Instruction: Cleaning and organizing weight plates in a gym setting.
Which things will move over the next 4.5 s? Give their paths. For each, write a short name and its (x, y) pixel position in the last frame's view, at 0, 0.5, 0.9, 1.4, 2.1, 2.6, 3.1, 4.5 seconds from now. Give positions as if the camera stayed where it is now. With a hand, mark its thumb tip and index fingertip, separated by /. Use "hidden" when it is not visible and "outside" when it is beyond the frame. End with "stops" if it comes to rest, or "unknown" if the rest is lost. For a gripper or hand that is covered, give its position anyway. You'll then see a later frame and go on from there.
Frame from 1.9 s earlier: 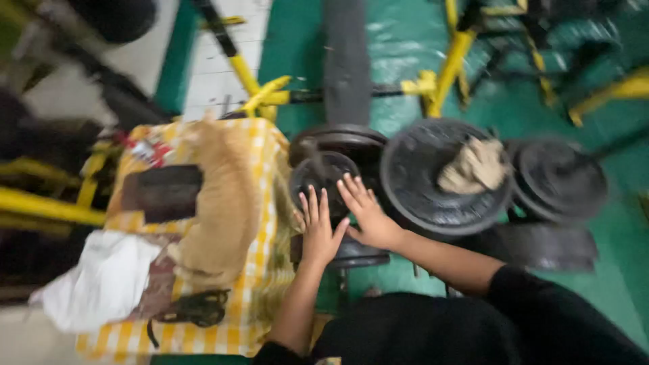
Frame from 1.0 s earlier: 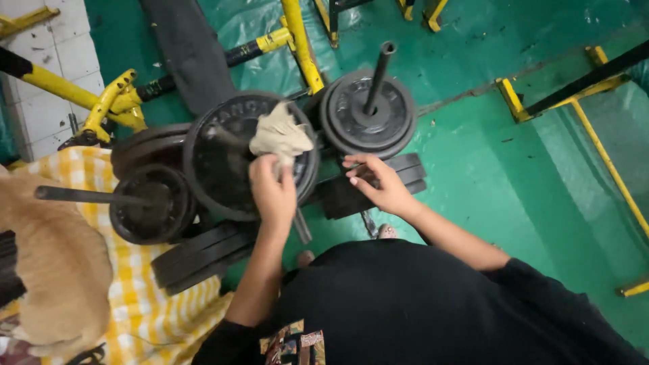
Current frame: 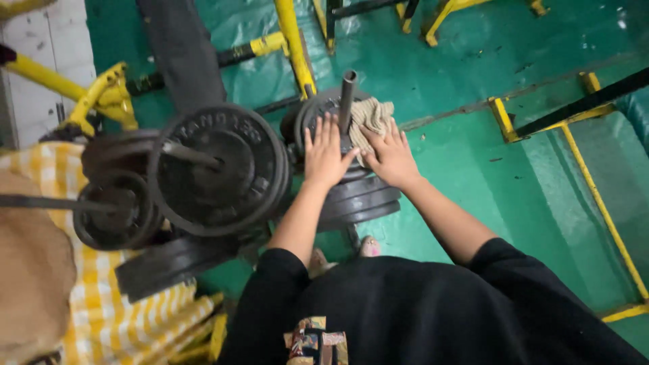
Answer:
beige rag: (370, 122) (346, 99) (365, 110) (374, 118) (378, 132) (376, 106) (376, 129) (367, 130)
left hand: (360, 150)/(332, 116) (359, 172)/(333, 117) (356, 176)/(326, 109) (359, 174)/(330, 111) (363, 176)/(332, 114) (356, 164)/(332, 107) (355, 163)/(336, 108) (355, 169)/(325, 108)
right hand: (362, 155)/(363, 126) (338, 121)/(329, 102) (358, 130)/(355, 115) (365, 145)/(357, 119) (370, 162)/(361, 143) (377, 130)/(359, 112) (374, 163)/(359, 150) (361, 162)/(339, 151)

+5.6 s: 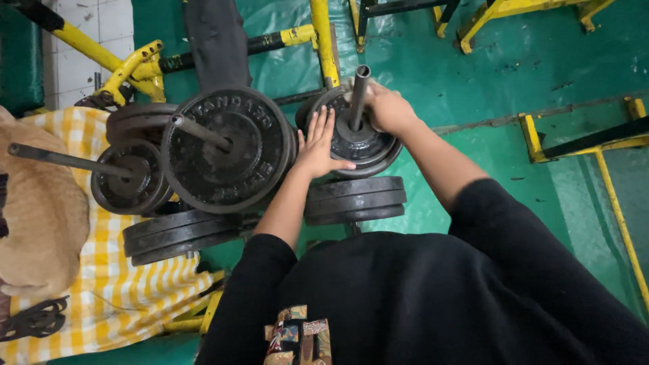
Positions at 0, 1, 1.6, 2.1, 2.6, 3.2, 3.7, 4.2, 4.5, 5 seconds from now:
beige rag: (357, 93) (381, 118) (374, 132) (385, 125) (382, 115) (383, 116) (367, 128) (378, 128) (364, 128) (370, 135)
right hand: (373, 113)/(359, 102) (381, 147)/(371, 133) (373, 166)/(358, 151) (387, 158)/(375, 147) (388, 140)/(377, 129) (388, 146)/(376, 132) (374, 157)/(359, 142) (378, 156)/(368, 144) (376, 156)/(361, 142) (372, 165)/(355, 151)

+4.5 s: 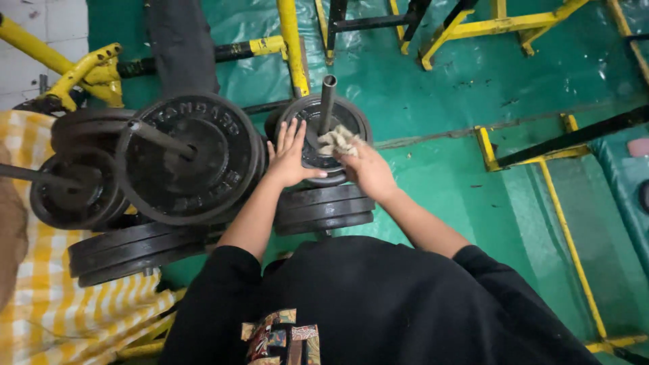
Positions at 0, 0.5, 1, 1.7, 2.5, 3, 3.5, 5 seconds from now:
beige rag: (338, 141) (344, 148) (350, 123) (344, 122) (351, 137) (350, 126) (339, 122) (350, 130)
left hand: (324, 179)/(301, 120) (324, 179)/(301, 119) (323, 179)/(300, 120) (322, 178)/(299, 119) (324, 178)/(302, 118) (327, 173)/(300, 117) (337, 178)/(304, 138) (327, 176)/(298, 126)
right hand: (350, 168)/(335, 155) (347, 177)/(330, 164) (354, 149)/(343, 138) (352, 151)/(338, 139) (342, 167)/(324, 151) (352, 151)/(338, 133) (346, 148)/(334, 135) (349, 158)/(339, 137)

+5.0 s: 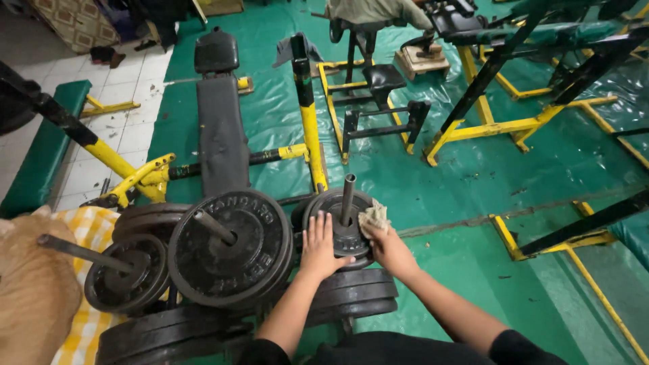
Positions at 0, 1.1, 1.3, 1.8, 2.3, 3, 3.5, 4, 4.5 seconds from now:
beige rag: (373, 218) (251, 224) (242, 230) stops
small black weight plate: (344, 224) (344, 224) (344, 224) (349, 219) (347, 211) (347, 206) stops
left hand: (353, 261)/(327, 215) (239, 226)/(228, 193) (292, 230)/(285, 207) (334, 219)/(310, 200) (326, 213)/(309, 195) (326, 206)/(306, 190) (327, 202)/(312, 191) (319, 202)/(314, 189) (323, 197)/(308, 185)
right hand: (373, 245)/(364, 225) (274, 243)/(263, 217) (320, 252)/(312, 241) (366, 233)/(390, 207) (368, 219)/(385, 198) (371, 211)/(385, 193) (361, 210)/(380, 191) (371, 205)/(382, 189) (373, 229)/(384, 192)

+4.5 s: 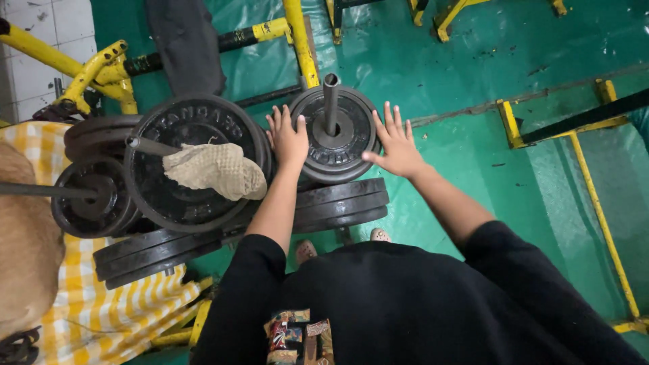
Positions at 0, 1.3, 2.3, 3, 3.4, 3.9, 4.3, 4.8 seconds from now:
small black weight plate: (333, 130) (326, 113) (250, 164) (227, 221) (10, 290) outside outside outside
left hand: (302, 118)/(283, 104) (276, 88)/(277, 74) (160, 115)/(164, 78) (129, 199)/(118, 159) outside outside outside outside
right hand: (361, 159)/(376, 111) (356, 170)/(384, 86) (303, 228)/(360, 126) (288, 260)/(326, 155) (153, 271)/(118, 201) outside outside outside

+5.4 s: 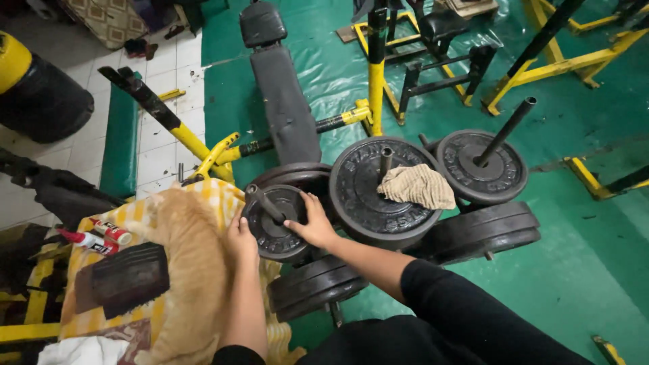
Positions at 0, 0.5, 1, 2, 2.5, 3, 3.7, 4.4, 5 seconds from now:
blue-gray cloth: (363, 8) (363, 8) (363, 8) (363, 8) (363, 8) (363, 8) (472, 93) (503, 198) (505, 313)
left hand: (244, 217)/(244, 207) (265, 234)/(244, 223) (523, 198)/(533, 175) (542, 70)/(536, 50) (508, 28)/(496, 13) (506, 9)/outside (540, 11)/(516, 1) (564, 159)/(563, 162) outside
right hand: (286, 224)/(303, 189) (300, 245)/(311, 200) (538, 206)/(550, 166) (636, 109)/(644, 75) (537, 35)/(530, 20) (457, 32)/(445, 19) (507, 15)/(507, 12) (553, 114)/(546, 114) (555, 162)/(541, 162)

